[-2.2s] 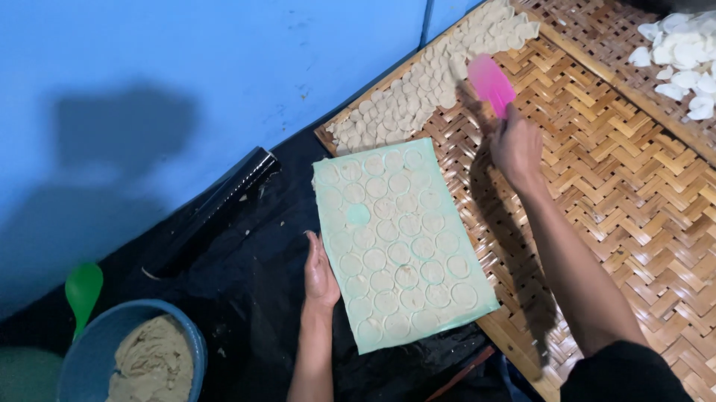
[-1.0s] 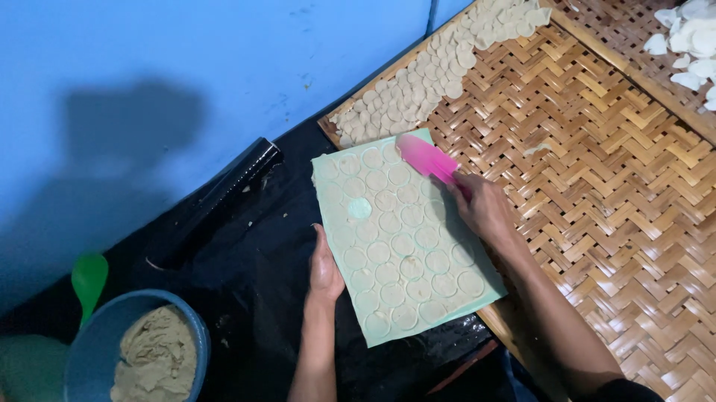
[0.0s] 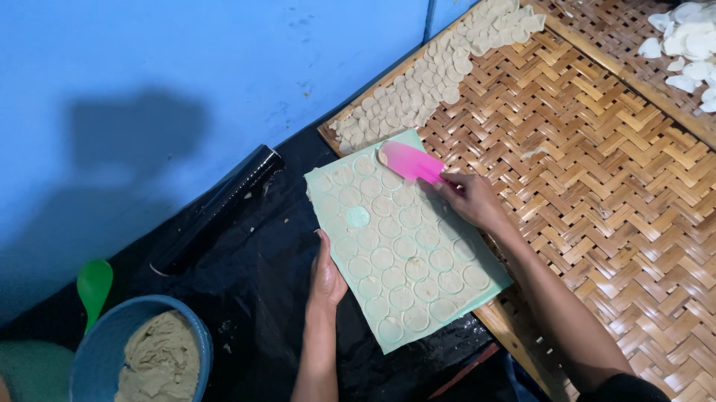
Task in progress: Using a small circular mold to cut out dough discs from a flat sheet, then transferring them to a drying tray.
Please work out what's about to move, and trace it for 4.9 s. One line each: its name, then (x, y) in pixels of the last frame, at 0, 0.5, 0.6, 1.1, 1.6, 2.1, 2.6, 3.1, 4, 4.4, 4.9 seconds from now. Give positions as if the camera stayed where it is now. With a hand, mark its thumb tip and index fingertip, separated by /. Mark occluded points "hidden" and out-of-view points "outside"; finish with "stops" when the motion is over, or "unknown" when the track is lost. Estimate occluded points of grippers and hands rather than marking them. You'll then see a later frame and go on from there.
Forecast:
pink spatula: (412, 163) (466, 109) (486, 90) (498, 61) (482, 85) (409, 165) (400, 166) (410, 155) (501, 71) (461, 113) (432, 174)
round dough disc: (384, 157) (446, 92) (466, 72) (482, 45) hidden hidden hidden hidden hidden hidden hidden
round dough disc: (364, 165) (364, 165) (364, 165) (364, 165) (364, 165) (364, 165) (367, 161) (374, 145) (472, 58) (472, 58) hidden
left hand: (318, 233)/(341, 219) (316, 233)/(340, 218) (316, 232)/(341, 218) (318, 232)/(342, 216) (318, 231)/(342, 216) (325, 230)/(344, 216) (340, 234)/(342, 216) stops
right hand: (438, 185)/(438, 177) (481, 138)/(482, 138) (494, 118)/(498, 116) (505, 82)/(505, 88) (497, 118)/(503, 109) (436, 190)/(440, 182) (426, 186)/(431, 178) (438, 184)/(434, 184) (506, 98)/(513, 94) (486, 145)/(483, 138) (458, 201)/(459, 188)

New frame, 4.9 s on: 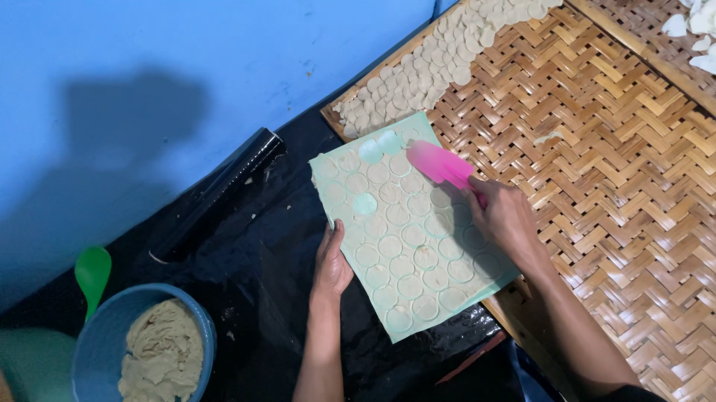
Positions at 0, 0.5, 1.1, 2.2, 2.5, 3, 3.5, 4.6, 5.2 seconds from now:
pink spatula: (441, 165) (433, 170) (495, 92) (434, 153) (418, 173) (414, 172) (409, 176) (507, 61) (487, 81)
round dough disc: (399, 165) (402, 164) (466, 72) hidden hidden hidden hidden hidden hidden
round dough disc: (378, 173) (378, 173) (378, 173) (378, 173) (378, 173) (378, 173) (377, 175) (485, 48) hidden
right hand: (467, 194)/(469, 181) (460, 194)/(461, 185) (505, 126)/(509, 119) (466, 179)/(469, 167) (449, 201)/(447, 186) (448, 198)/(445, 183) (437, 197)/(437, 184) (513, 90)/(515, 93) (501, 121)/(502, 121)

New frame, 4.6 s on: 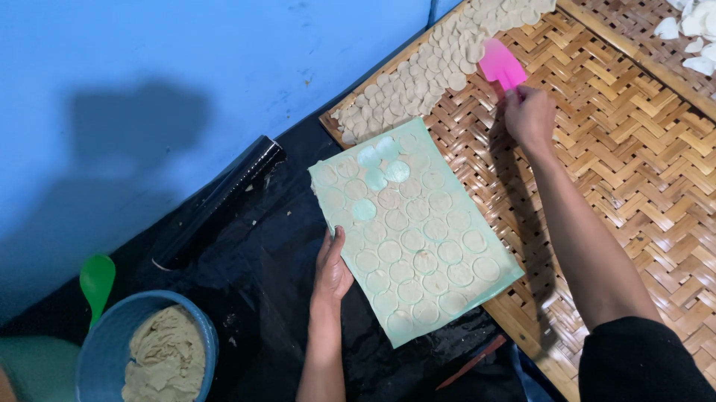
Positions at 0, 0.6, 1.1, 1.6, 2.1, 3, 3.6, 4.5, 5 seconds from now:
pink spatula: (502, 65) (483, 84) (450, 178) (449, 183) (446, 187) (451, 170) (431, 193) (403, 211) (448, 144)
round dough disc: (409, 189) (409, 189) (409, 189) (409, 189) (410, 184) (420, 156) (401, 194) (370, 218) (365, 227)
left hand: (339, 229)/(345, 210) (338, 226)/(344, 208) (337, 223)/(343, 206) (339, 224)/(344, 204) (344, 224)/(344, 205) (341, 225)/(341, 204) (338, 225)/(341, 206) (355, 230)/(351, 210) (357, 231)/(350, 211)
right hand: (509, 93)/(512, 95) (498, 124)/(499, 124) (478, 205)/(483, 194) (478, 212)/(480, 200) (479, 214)/(477, 200) (482, 192)/(475, 202) (470, 209)/(463, 205) (438, 224)/(437, 230) (476, 176)/(471, 173)

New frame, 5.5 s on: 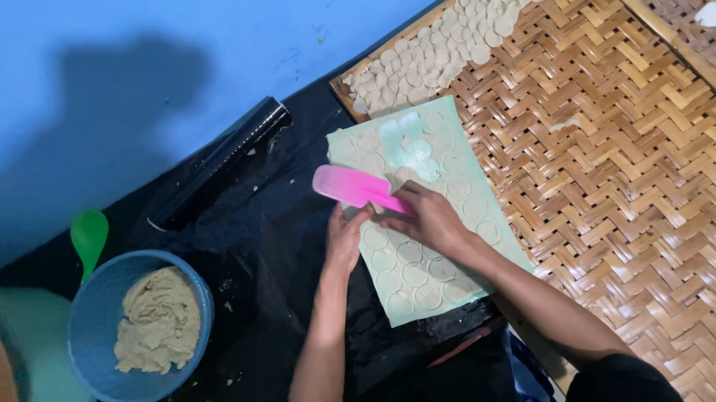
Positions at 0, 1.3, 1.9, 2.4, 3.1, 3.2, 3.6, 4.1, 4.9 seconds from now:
pink spatula: (354, 186) (511, 24) outside outside (412, 200) (407, 203) (406, 198) (415, 162) (403, 164)
left hand: (371, 208)/(363, 192) (371, 210)/(366, 189) (374, 211)/(371, 189) (372, 213)/(367, 192) (366, 205)/(363, 185) (367, 204)/(362, 185) (365, 203)/(361, 183) (351, 194)/(357, 178) (354, 195)/(360, 180)
right hand: (383, 226)/(386, 200) (517, 77)/(521, 67) (541, 11)/(548, 8) (541, 17)/(541, 10) (455, 222)/(452, 211) (447, 225)/(445, 212) (441, 224)/(438, 209) (446, 198)/(445, 180) (438, 194)/(433, 176)

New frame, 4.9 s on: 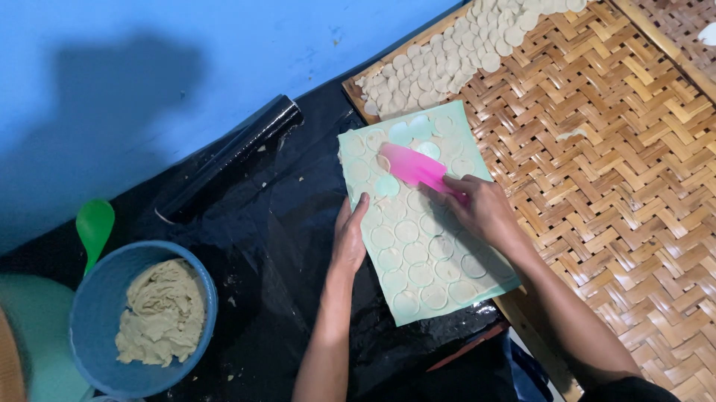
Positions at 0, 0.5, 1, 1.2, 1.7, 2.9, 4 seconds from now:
pink spatula: (414, 166) (424, 164) (541, 84) (575, 49) (585, 25) (407, 159) (401, 166)
round dough disc: (384, 163) (391, 153) (516, 62) (551, 27) (558, 11) hidden hidden
right hand: (448, 197)/(443, 180) (461, 193)/(452, 186) (552, 123)/(555, 116) (576, 84)/(590, 78) (594, 63)/(601, 52) (448, 194)/(441, 174) (443, 195)/(432, 185)

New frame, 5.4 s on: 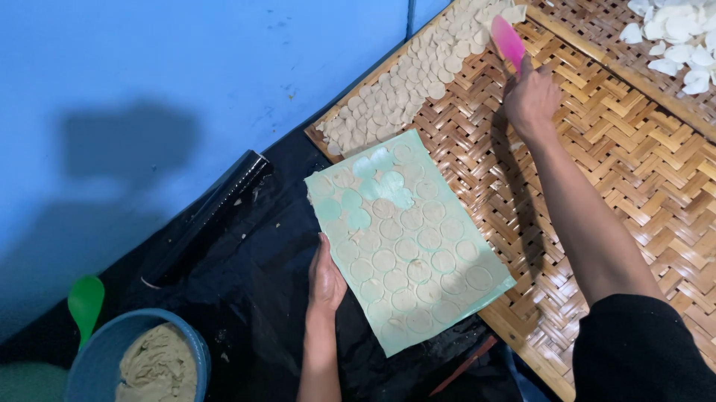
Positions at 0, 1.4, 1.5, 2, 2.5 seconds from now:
pink spatula: (508, 41) (349, 186) (349, 184) (336, 192) (385, 151)
round dough disc: (321, 188) (321, 188) (321, 188) (309, 189) (352, 135)
right hand: (514, 80)/(529, 52) (388, 217)/(376, 196) (385, 214)/(376, 194) (373, 213)/(368, 196) (418, 185)/(411, 173)

